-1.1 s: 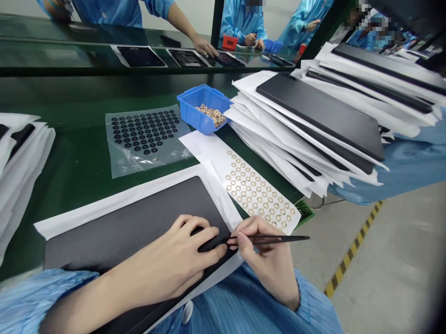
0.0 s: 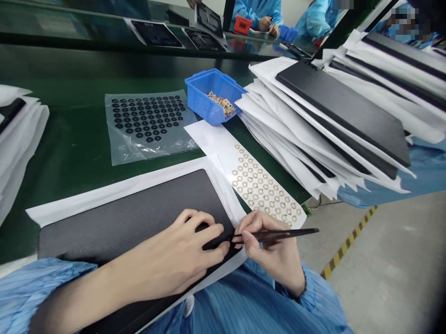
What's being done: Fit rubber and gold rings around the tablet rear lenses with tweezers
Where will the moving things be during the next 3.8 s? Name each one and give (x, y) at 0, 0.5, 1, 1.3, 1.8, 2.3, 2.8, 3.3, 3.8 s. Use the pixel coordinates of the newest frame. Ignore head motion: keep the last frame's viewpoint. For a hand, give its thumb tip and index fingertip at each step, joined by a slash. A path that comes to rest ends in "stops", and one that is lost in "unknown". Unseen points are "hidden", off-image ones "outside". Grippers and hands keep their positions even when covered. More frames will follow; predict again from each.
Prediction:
black tweezers: (276, 236) (272, 228) (270, 227) (269, 225) (314, 197) (106, 116) (112, 137) (117, 128) (124, 130)
left hand: (210, 258)/(228, 250) (212, 257)/(229, 250) (210, 257)/(227, 249) (210, 258)/(221, 251) (211, 259)/(215, 255) (119, 186)/(119, 187) (114, 170)/(112, 169) (119, 164)/(121, 154) (123, 166)/(128, 166)
right hand: (239, 235)/(248, 243) (243, 231)/(245, 234) (240, 231)/(243, 233) (242, 231)/(244, 233) (246, 206)/(251, 207) (87, 135)/(102, 139) (98, 142)/(112, 145) (93, 137)/(112, 135) (101, 119)/(119, 133)

